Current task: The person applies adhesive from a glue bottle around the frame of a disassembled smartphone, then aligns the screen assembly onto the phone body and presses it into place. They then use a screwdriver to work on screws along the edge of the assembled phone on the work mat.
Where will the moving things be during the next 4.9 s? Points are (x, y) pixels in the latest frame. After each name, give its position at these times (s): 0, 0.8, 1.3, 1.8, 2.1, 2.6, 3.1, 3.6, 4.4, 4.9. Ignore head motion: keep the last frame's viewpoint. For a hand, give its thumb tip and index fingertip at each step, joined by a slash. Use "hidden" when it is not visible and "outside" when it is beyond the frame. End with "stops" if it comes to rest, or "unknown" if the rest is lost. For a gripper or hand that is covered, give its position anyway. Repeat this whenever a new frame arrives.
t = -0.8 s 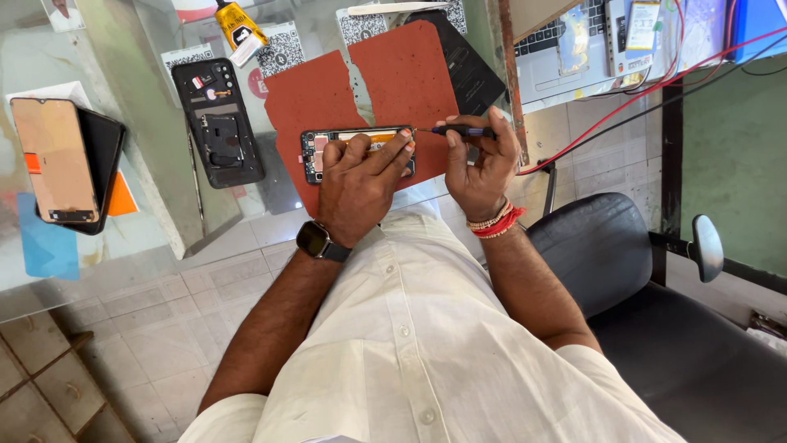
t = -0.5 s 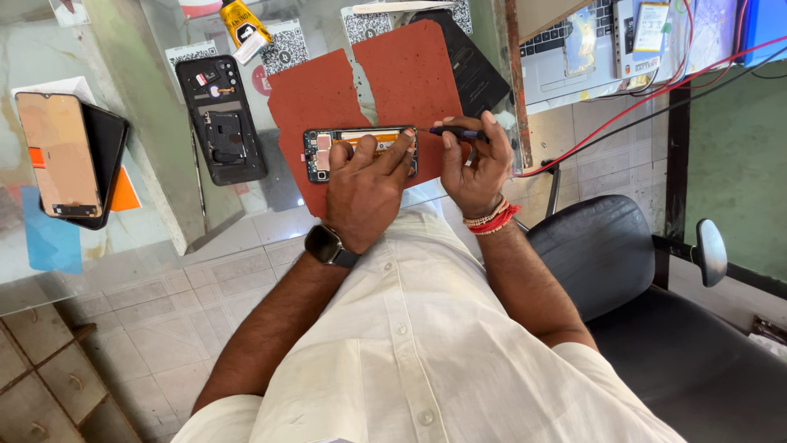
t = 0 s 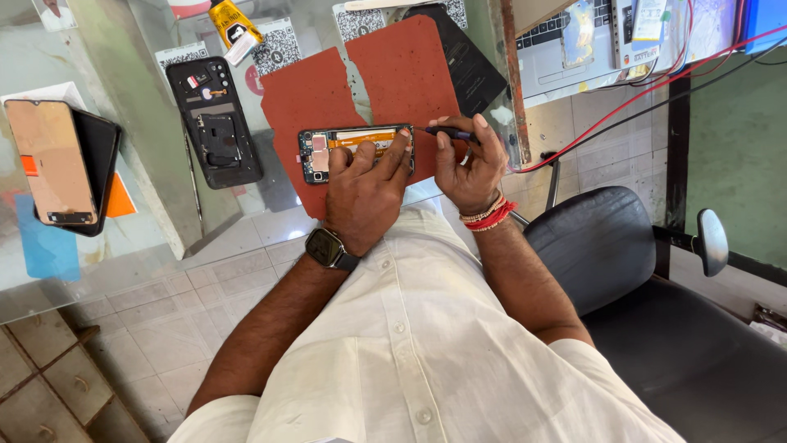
small dark precision screwdriver: (448, 132) (426, 127) (437, 120) (437, 117) (437, 118) (429, 116) (429, 119) (435, 122) (429, 117) (414, 118)
left hand: (402, 169)/(406, 149) (401, 169)/(403, 150) (400, 162)/(404, 147) (400, 175)/(403, 147) (399, 174)/(403, 150) (399, 183)/(403, 156) (405, 186)/(405, 167) (405, 188)/(401, 178) (401, 193)/(404, 178) (407, 195)/(405, 185)
right hand: (442, 132)/(477, 112) (425, 128)/(432, 101) (408, 124)/(413, 94) (417, 118)/(410, 96) (411, 119)/(413, 90) (420, 120)/(414, 90) (410, 124)/(411, 89) (411, 120)/(419, 88) (417, 110)/(415, 80) (403, 113)/(422, 70)

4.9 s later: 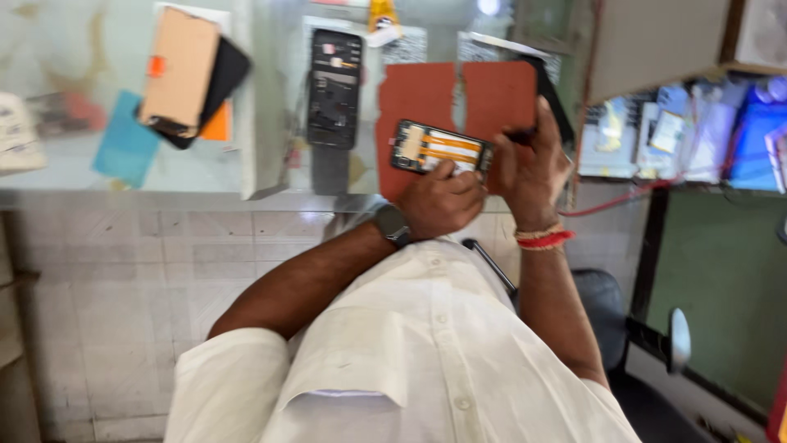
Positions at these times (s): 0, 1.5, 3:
small dark precision screwdriver: (516, 135) (358, 113) (523, 170)
left hand: (476, 203)/(477, 194) (469, 193)/(475, 164) (461, 205)/(469, 193)
right hand: (503, 130)/(544, 97) (348, 123)/(350, 88) (506, 165)/(560, 150)

